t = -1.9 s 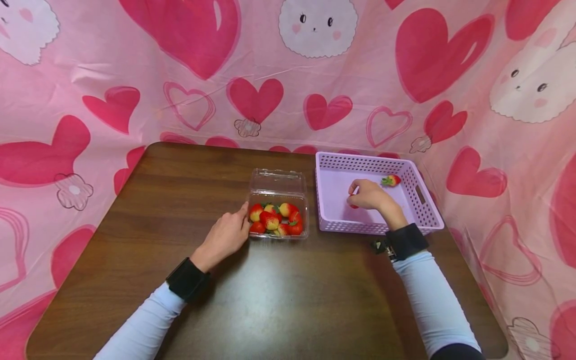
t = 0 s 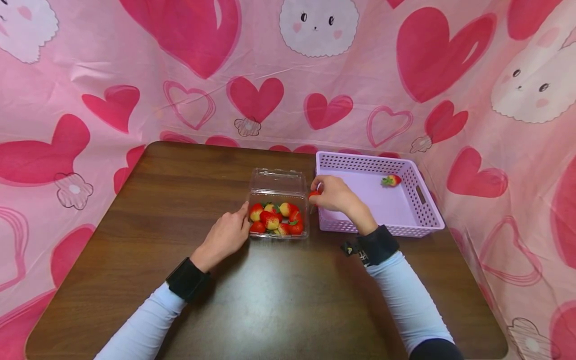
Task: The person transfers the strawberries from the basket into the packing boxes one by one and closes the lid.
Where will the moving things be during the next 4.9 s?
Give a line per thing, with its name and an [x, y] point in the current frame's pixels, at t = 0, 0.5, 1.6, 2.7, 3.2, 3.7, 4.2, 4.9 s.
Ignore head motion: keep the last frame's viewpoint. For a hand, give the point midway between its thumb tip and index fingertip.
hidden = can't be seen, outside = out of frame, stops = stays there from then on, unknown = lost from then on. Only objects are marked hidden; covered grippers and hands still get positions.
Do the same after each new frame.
red strawberry: [314, 196] [303, 200] [285, 208] [282, 213] stops
right hand: [312, 196] [300, 202] [280, 209] [278, 218] [278, 218] [289, 204] [310, 187] [351, 165]

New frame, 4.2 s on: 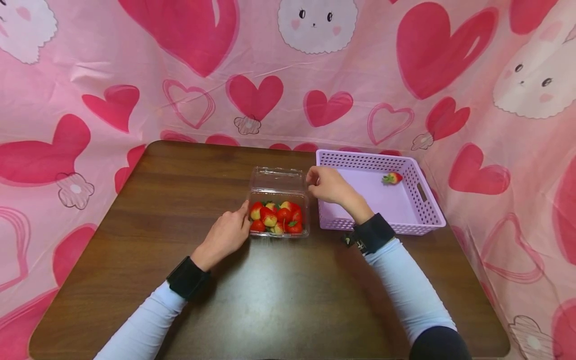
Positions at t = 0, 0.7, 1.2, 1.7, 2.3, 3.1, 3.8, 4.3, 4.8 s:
right hand: [310, 186] [351, 163] [374, 160] [388, 166] [391, 172] [391, 175] [390, 178] [390, 182] [389, 184]

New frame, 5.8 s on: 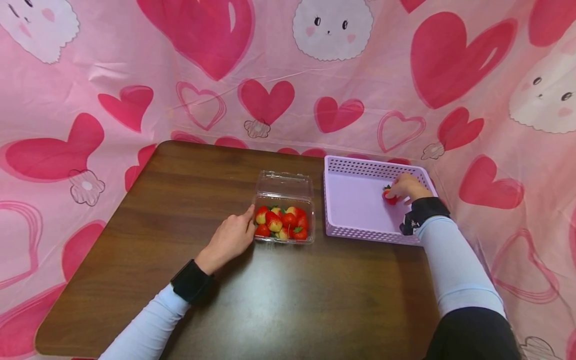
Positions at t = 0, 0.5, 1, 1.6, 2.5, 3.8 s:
red and yellow strawberry with green leaves: [391, 196] [391, 198] [388, 195] [381, 193] [369, 193] [350, 198]
right hand: [391, 193] [392, 194] [388, 192] [380, 190] [366, 191] [349, 197]

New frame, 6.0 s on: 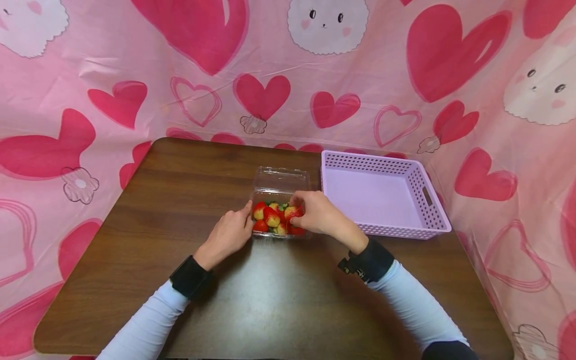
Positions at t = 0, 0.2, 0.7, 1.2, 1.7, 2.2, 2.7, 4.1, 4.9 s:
red and yellow strawberry with green leaves: [292, 213] [287, 218] [282, 225] stops
left hand: [251, 212] [251, 212] [251, 212] [251, 212] [250, 213] [244, 213] [241, 199] [246, 188] [244, 194]
right hand: [289, 215] [283, 221] [278, 228] [278, 229] [292, 207] [305, 201] [305, 198] [308, 191] [302, 194]

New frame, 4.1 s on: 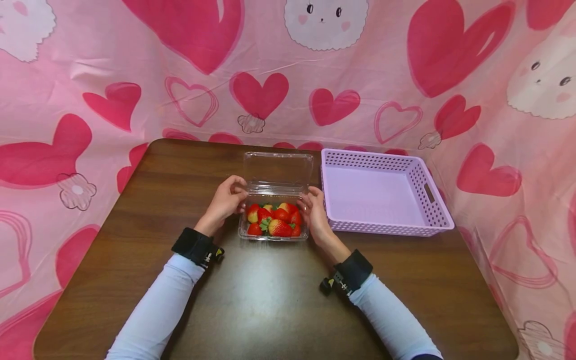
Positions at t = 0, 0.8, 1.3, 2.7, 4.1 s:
left hand: [245, 190] [243, 195] [242, 212] [241, 223] unknown
right hand: [308, 191] [302, 194] [306, 196] [309, 229] unknown

